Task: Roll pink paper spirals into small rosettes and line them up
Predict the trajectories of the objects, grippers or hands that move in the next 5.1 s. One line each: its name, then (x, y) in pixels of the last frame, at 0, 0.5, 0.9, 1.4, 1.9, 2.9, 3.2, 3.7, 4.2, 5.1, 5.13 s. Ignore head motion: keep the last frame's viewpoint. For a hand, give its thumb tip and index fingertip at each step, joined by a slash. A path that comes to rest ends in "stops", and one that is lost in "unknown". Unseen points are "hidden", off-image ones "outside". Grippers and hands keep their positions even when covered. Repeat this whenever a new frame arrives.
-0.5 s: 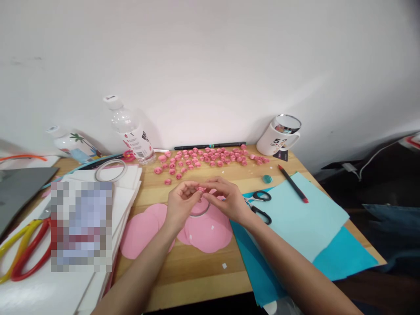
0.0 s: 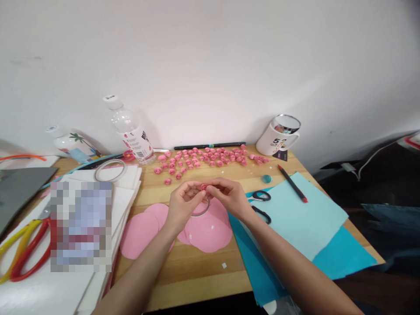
small pink paper rosette: (203, 187) (204, 190) (204, 190) (202, 187) (205, 189) (231, 170) (231, 170) (233, 168) (233, 166) stops
left hand: (208, 192)/(203, 187) (205, 190)/(204, 187) (207, 193)/(206, 186) (204, 189)/(202, 186) (205, 191)/(203, 188) (201, 196)/(206, 194) (200, 196)/(206, 194) (198, 196)/(204, 192) (197, 195)/(201, 186) (191, 191)/(193, 180) (191, 191)/(192, 180)
right hand: (208, 188)/(204, 187) (207, 189)/(205, 188) (207, 190)/(207, 189) (204, 195)/(203, 187) (207, 192)/(202, 188) (230, 172)/(230, 169) (232, 170)/(229, 172) (234, 169)/(232, 169) (234, 169)/(231, 164) (225, 181)/(223, 183) (222, 188)/(221, 189)

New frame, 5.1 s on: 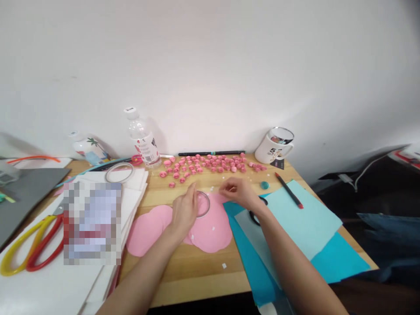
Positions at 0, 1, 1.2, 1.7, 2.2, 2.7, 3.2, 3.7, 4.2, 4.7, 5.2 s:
thin tape roll: (200, 204) (180, 198) stops
pink paper spiral: (211, 229) (213, 230) (213, 228) (220, 208) (208, 195) (202, 196) (205, 202) stops
left hand: (194, 193)/(196, 183) (198, 193)/(201, 189) (203, 194)/(206, 198) (205, 189)/(209, 190) (201, 189)/(201, 183) (200, 187)/(201, 190) (208, 195)/(206, 195) (205, 192)/(205, 195) stops
right hand: (223, 191)/(222, 193) (217, 224)/(213, 217) (217, 220)/(215, 218) (222, 203)/(216, 200) (214, 204)/(211, 184) (215, 189)/(213, 180) (211, 194)/(211, 195) (212, 191)/(211, 199) (210, 199)/(208, 196) stops

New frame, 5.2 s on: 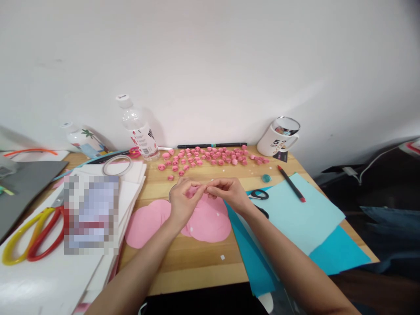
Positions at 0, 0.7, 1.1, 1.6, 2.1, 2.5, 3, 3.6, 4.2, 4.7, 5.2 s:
right hand: (208, 190)/(206, 190) (208, 191)/(206, 189) (207, 190)/(206, 190) (207, 190)/(206, 190) (208, 190)/(205, 191) (208, 189)/(206, 190) (207, 191)/(208, 191) (210, 187)/(209, 182) stops

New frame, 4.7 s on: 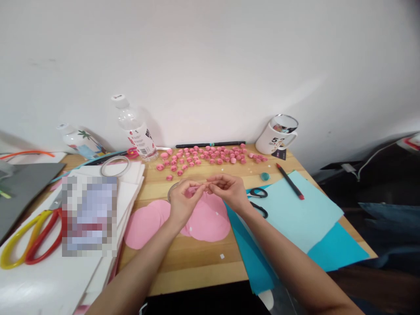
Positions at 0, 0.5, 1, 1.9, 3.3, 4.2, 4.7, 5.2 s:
pink paper spiral: (205, 192) (204, 193) (203, 193) (200, 194) (205, 193) (207, 203) (204, 191) (200, 188)
left hand: (204, 187)/(201, 189) (204, 187)/(201, 189) (204, 187)/(202, 188) (190, 180)/(194, 174) (205, 187)/(207, 199) (215, 201)/(207, 209) (207, 188)/(206, 192) (204, 191)/(205, 178)
right hand: (208, 187)/(209, 182) (207, 191)/(208, 180) (209, 187)/(210, 179) (214, 182)/(217, 174) (207, 194)/(211, 188) (206, 216)/(219, 200) (206, 189)/(202, 184) (214, 179)/(212, 178)

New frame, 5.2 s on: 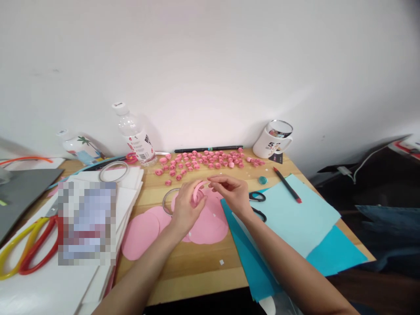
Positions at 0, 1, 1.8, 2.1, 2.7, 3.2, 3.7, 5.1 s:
pink paper spiral: (199, 192) (204, 196) (205, 198) (205, 198) (203, 201) stops
left hand: (204, 195)/(204, 183) (204, 190)/(206, 194) (205, 191)/(207, 196) (205, 191)/(208, 197) (203, 190)/(205, 194) (204, 191)/(205, 194) (204, 191)/(205, 196) (202, 188)/(203, 193)
right hand: (213, 184)/(211, 182) (210, 189)/(213, 189) (208, 195)/(213, 190) (208, 196)/(212, 192) (209, 192)/(209, 189) (209, 191)/(210, 186) (209, 192)/(211, 188) (213, 188)/(211, 183)

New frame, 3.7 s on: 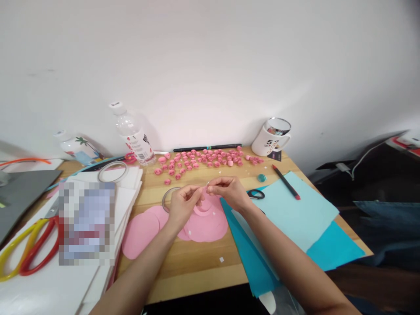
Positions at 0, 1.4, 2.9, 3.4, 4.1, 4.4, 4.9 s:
right hand: (208, 190)/(210, 187) (212, 187)/(210, 182) (214, 181)/(214, 180) stops

